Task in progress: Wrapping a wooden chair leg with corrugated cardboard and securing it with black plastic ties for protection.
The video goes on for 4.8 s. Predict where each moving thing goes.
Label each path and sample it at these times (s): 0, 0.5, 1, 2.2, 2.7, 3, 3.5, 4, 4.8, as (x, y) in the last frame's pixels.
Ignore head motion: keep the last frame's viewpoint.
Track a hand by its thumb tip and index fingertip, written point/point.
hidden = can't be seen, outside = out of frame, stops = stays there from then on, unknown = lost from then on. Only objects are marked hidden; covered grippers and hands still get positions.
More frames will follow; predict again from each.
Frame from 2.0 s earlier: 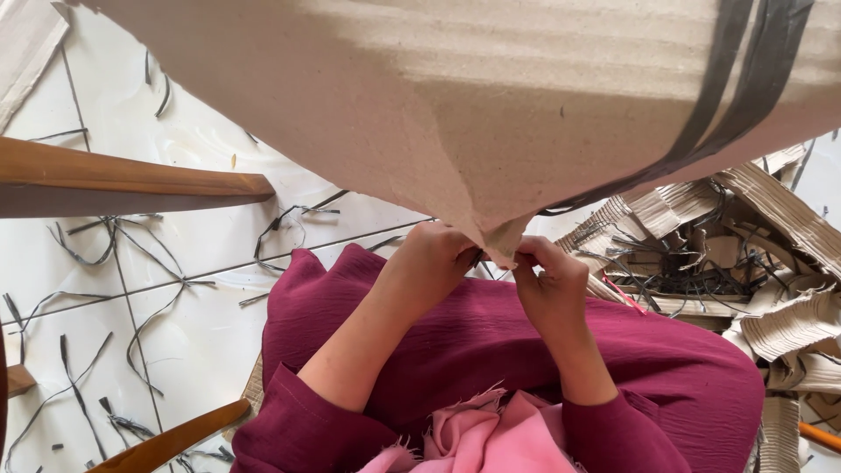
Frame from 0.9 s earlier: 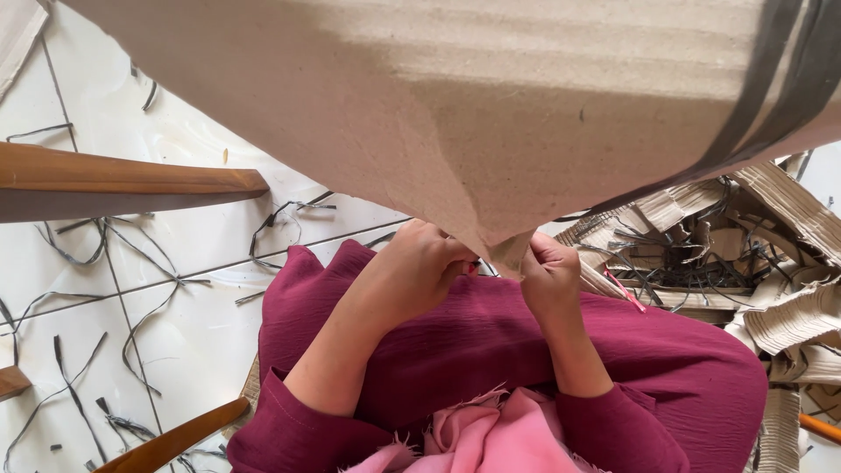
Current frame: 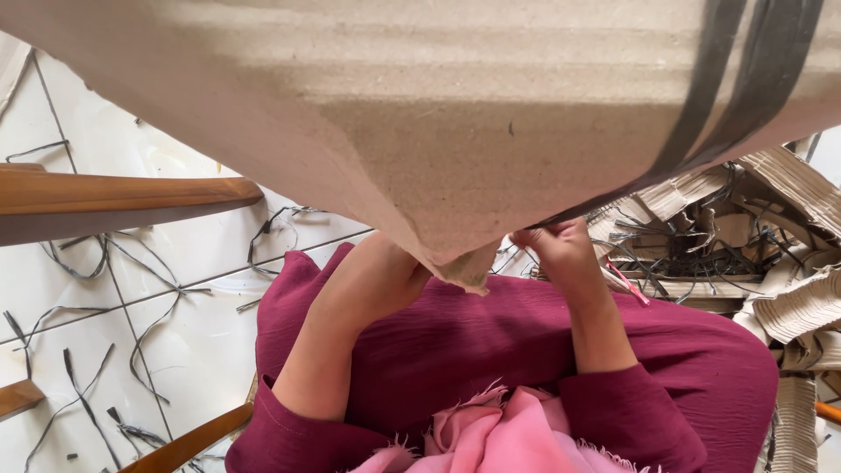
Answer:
black plastic tie: (510, 250) (511, 245) (531, 243) (546, 234) (512, 242) (512, 234) (516, 226) (497, 220) (486, 226)
left hand: (439, 259)/(448, 262) (477, 264)/(487, 263) (495, 234)/(504, 228) (493, 237)/(500, 220) (490, 241)/(495, 218) (490, 246)/(494, 222) (493, 238)/(495, 210) (485, 232)/(484, 200) (487, 242)/(480, 204)
right hand: (510, 224)/(521, 233) (497, 237)/(500, 246) (493, 229)/(503, 220) (525, 235)/(518, 245) (512, 227)/(509, 235) (511, 228)/(507, 236) (509, 231)/(501, 234) (505, 225)/(497, 227) (491, 236)/(493, 231)

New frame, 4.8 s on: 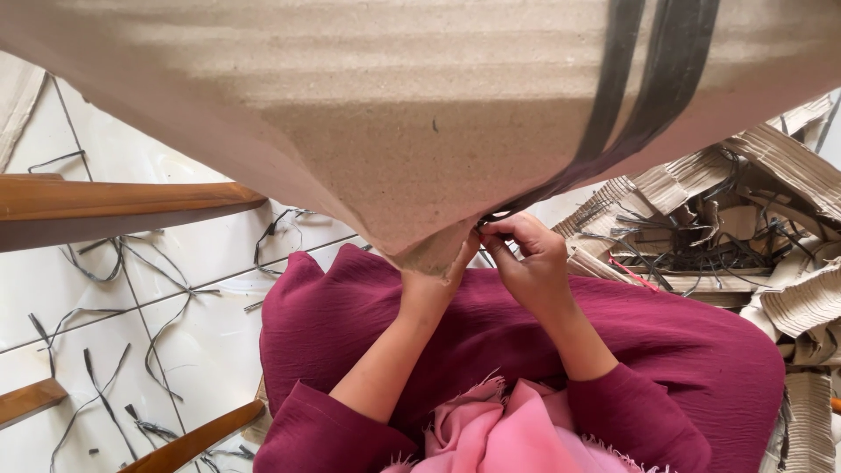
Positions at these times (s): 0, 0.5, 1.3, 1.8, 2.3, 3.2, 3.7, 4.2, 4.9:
black plastic tie: (484, 225) (484, 220) (474, 205) hidden hidden hidden hidden hidden hidden
black plastic tie: hidden hidden (485, 258) (485, 258) (485, 258) (483, 272) (538, 257) (524, 262) (521, 264)
left hand: (481, 240)/(473, 203) (450, 240)/(435, 213) (383, 181)/(371, 170) (319, 172)/(306, 173) (494, 384)/(480, 366) (529, 462)/(539, 444) (472, 316)/(459, 292) (518, 316)/(513, 276) (447, 258)/(446, 270)
right hand: (483, 234)/(485, 230) (504, 209)/(514, 205) (498, 217)/(507, 219) (504, 271)/(509, 268) (498, 304)/(496, 294) (484, 256)/(489, 256) (559, 225)/(557, 228) (570, 232)/(558, 234) (574, 246)/(604, 204)

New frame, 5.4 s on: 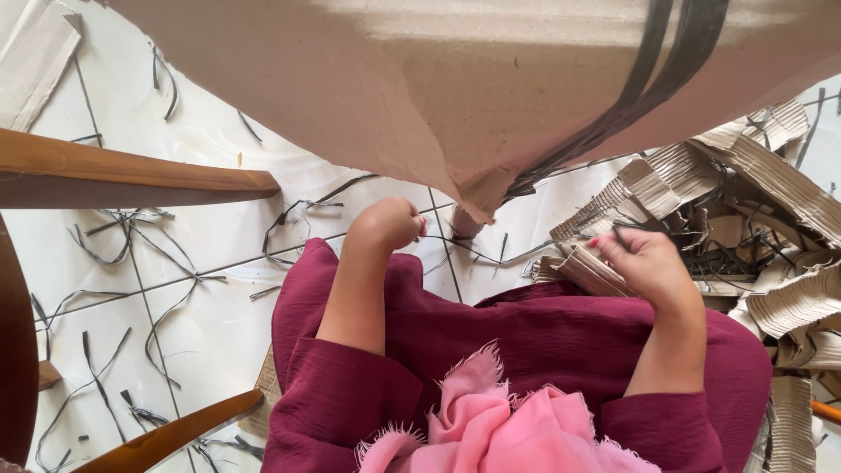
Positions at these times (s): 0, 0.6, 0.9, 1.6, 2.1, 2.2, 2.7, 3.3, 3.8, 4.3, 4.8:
black plastic tie: (506, 260) (492, 215) (493, 216) (495, 217) (473, 249) (471, 246) (480, 253) (470, 251) (468, 241) (473, 242) (468, 229)
left hand: (419, 221)/(421, 239) (467, 188)/(452, 175) (473, 186)/(465, 180) (460, 206)/(465, 198) (429, 250)/(429, 248) (438, 267)/(441, 265) (478, 249)/(490, 245) (463, 244)/(466, 247) (461, 232)/(463, 231) (480, 251)/(471, 239) (433, 236)/(441, 248)
right hand: (598, 241)/(589, 248) (522, 204)/(512, 211) (506, 210)/(498, 219) (494, 218)/(493, 213) (502, 259)/(496, 248) (499, 260)/(494, 250) (484, 269)/(487, 272) (478, 249)/(484, 246) (473, 251)/(467, 242) (482, 255)/(476, 256) (523, 208)/(520, 214)

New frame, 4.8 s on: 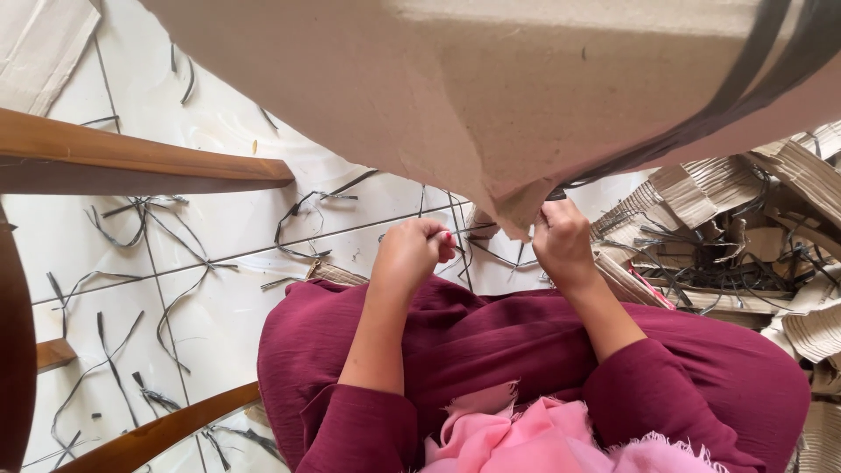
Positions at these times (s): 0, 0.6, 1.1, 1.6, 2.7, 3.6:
black plastic tie: (484, 230) (515, 241) (513, 241) (511, 230) (509, 237) (502, 229)
left hand: (447, 237)/(455, 249) (519, 264)/(517, 250) (508, 239)/(505, 237) (508, 232)/(500, 248) (489, 255)/(472, 225) (495, 229)/(474, 221)
right hand: (542, 211)/(539, 217) (526, 210)/(530, 211) (524, 245)/(523, 246) (519, 229)/(515, 221) (515, 240)/(503, 227) (502, 230)/(499, 228)

